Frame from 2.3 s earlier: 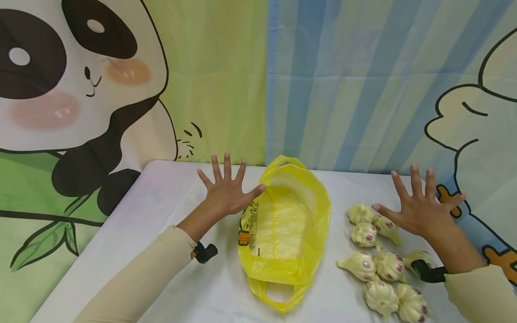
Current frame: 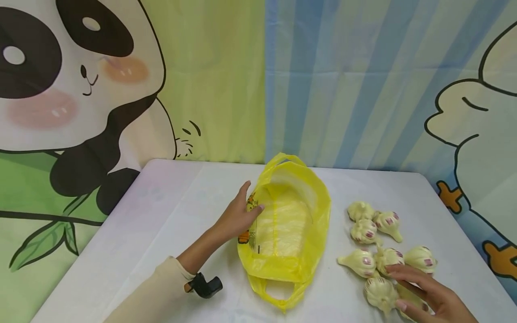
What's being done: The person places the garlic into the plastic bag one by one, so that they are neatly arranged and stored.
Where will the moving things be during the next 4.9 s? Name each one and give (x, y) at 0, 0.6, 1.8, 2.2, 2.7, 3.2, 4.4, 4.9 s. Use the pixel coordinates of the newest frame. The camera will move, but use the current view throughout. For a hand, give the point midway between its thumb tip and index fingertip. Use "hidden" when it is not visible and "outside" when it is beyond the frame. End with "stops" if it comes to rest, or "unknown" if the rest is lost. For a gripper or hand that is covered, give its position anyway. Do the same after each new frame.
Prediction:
white garlic bulb with purple marks: (380, 293) (380, 293) (375, 289) (373, 287) (372, 286) (376, 278) (362, 229) (351, 209)
right hand: (387, 287) (375, 296) (373, 289) (370, 290) (371, 287) (374, 280) (367, 232) (355, 212)

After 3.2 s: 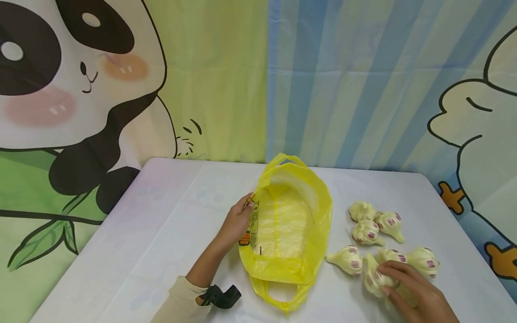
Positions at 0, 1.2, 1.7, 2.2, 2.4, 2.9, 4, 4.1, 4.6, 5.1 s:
white garlic bulb with purple marks: (378, 279) (365, 230) (354, 210) (333, 200) (328, 198) (316, 195) (286, 191) (285, 194) (286, 205) (286, 209)
right hand: (377, 282) (370, 233) (358, 213) (337, 201) (333, 198) (319, 194) (283, 188) (282, 190) (282, 199) (282, 203)

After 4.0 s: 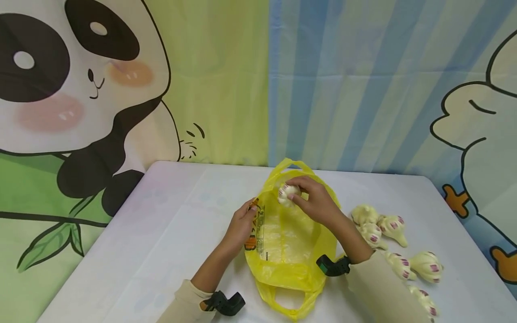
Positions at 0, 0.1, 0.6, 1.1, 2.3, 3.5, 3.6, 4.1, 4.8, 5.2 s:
white garlic bulb with purple marks: (288, 194) (287, 197) (288, 207) (288, 212) stops
right hand: (285, 191) (284, 193) (284, 202) (284, 206) (292, 207) (335, 258) (337, 262) (363, 282) (425, 284) (424, 287)

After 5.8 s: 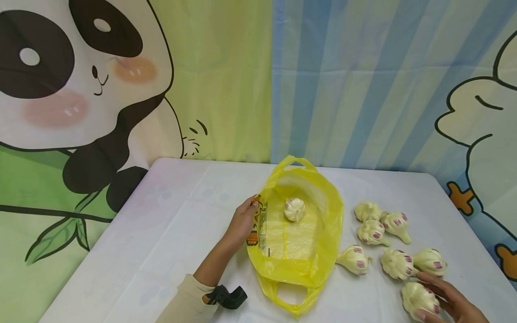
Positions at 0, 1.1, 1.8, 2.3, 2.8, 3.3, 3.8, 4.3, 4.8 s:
white garlic bulb with purple marks: hidden (426, 296) (416, 278) (402, 266) (388, 244) (376, 227) (371, 218) (358, 204) (331, 199)

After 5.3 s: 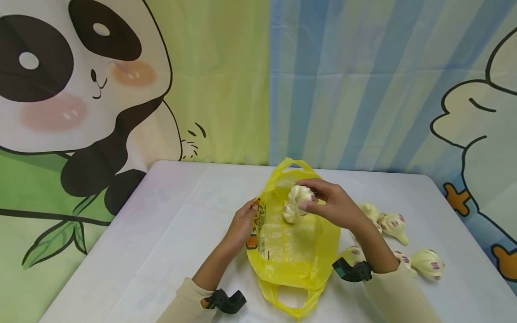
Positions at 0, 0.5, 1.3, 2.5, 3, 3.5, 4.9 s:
white garlic bulb with purple marks: (301, 199) (295, 208) (297, 224) (301, 249) stops
right hand: (297, 195) (287, 203) (288, 201) (300, 207) (312, 218) (330, 226) (349, 248)

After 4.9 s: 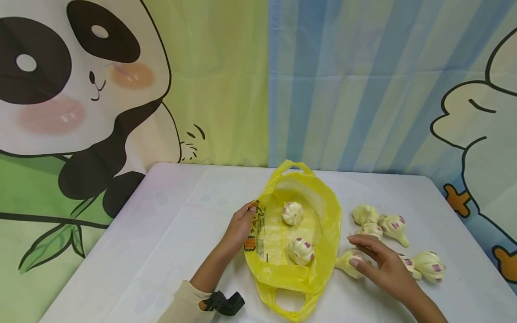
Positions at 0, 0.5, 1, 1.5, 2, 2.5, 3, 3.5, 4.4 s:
long-stemmed white garlic bulb: (351, 264) (350, 258) (352, 254) (356, 247) (361, 237) (354, 230) (334, 204) (321, 196) (289, 193)
right hand: (349, 250) (342, 256) (346, 253) (350, 244) (356, 234) (350, 227) (330, 204) (317, 195) (282, 194)

